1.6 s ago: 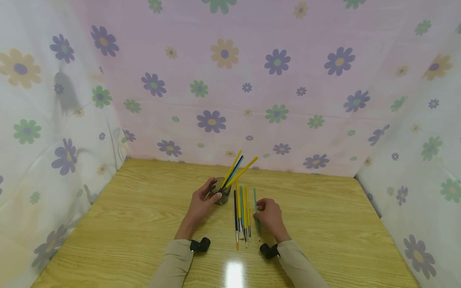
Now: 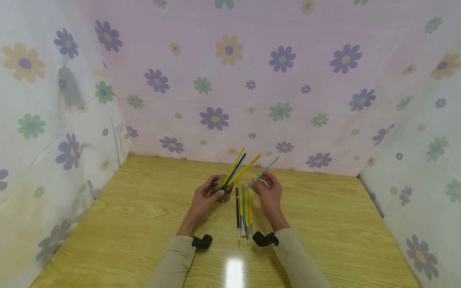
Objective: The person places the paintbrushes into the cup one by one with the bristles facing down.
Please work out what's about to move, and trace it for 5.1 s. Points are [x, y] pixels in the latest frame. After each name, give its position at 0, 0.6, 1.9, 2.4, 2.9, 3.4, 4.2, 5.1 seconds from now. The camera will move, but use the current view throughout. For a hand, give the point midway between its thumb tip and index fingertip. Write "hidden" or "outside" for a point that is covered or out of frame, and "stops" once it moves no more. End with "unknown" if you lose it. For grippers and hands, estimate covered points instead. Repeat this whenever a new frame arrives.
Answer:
thin teal paintbrush: [262, 174] [252, 165] [237, 175] stops
right hand: [252, 177] [246, 167] [234, 171] [236, 176] [250, 189] [251, 201] [248, 206] [253, 202]

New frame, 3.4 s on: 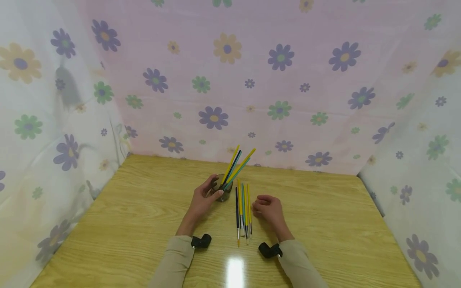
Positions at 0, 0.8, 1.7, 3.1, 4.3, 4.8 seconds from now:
thin yellow paintbrush: [249, 208] [252, 207] [257, 205] [257, 173] [240, 170] [238, 175]
right hand: [251, 200] [247, 205] [252, 202] [250, 174] [236, 169] [233, 176]

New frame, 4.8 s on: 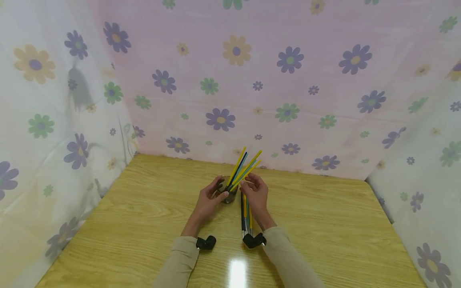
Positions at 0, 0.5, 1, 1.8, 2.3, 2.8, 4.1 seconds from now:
yellow paintbrush: [251, 215] [251, 215] [251, 215] [253, 215] [256, 215] [259, 215] [261, 171]
right hand: [239, 177] [246, 189] [251, 200] [250, 207] [251, 212] [253, 211] [254, 171]

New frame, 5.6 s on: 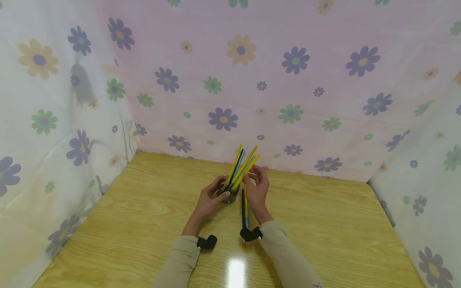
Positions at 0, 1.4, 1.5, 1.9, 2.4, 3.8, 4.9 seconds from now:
teal paintbrush: [249, 212] [249, 212] [249, 212] [249, 212] [254, 212] [260, 209] [262, 169]
right hand: [243, 170] [251, 208] [250, 209] [247, 210] [252, 209] [254, 205] [254, 171]

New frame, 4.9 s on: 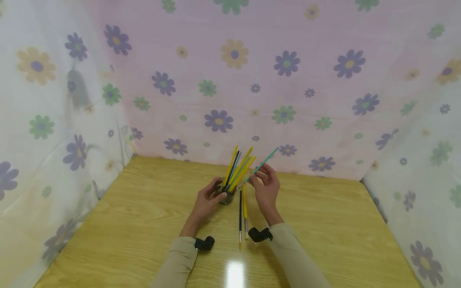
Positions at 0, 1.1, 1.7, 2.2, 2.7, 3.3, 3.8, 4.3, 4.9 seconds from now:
teal paintbrush: [258, 168] [244, 170] [239, 175] stops
thick yellow paintbrush: [246, 210] [246, 210] [246, 210] [246, 210] [246, 210] [250, 210] [252, 211] [253, 209] [254, 198]
right hand: [250, 170] [239, 171] [237, 182] [242, 197] [243, 204] [244, 206] [247, 204] [249, 200] [251, 194]

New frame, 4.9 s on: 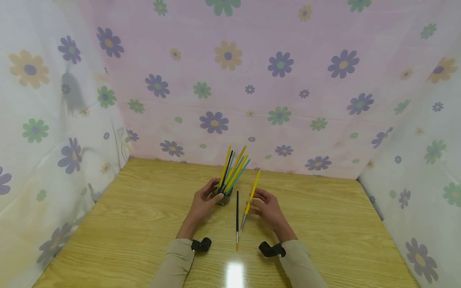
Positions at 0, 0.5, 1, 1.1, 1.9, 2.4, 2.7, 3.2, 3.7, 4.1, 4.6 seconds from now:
thick yellow paintbrush: [251, 199] [260, 174] [250, 168] [247, 169] [236, 171] stops
right hand: [247, 195] [254, 173] [244, 169] [242, 169] [232, 172] [231, 176] [235, 182] [244, 196] [237, 203] [232, 208] [237, 206]

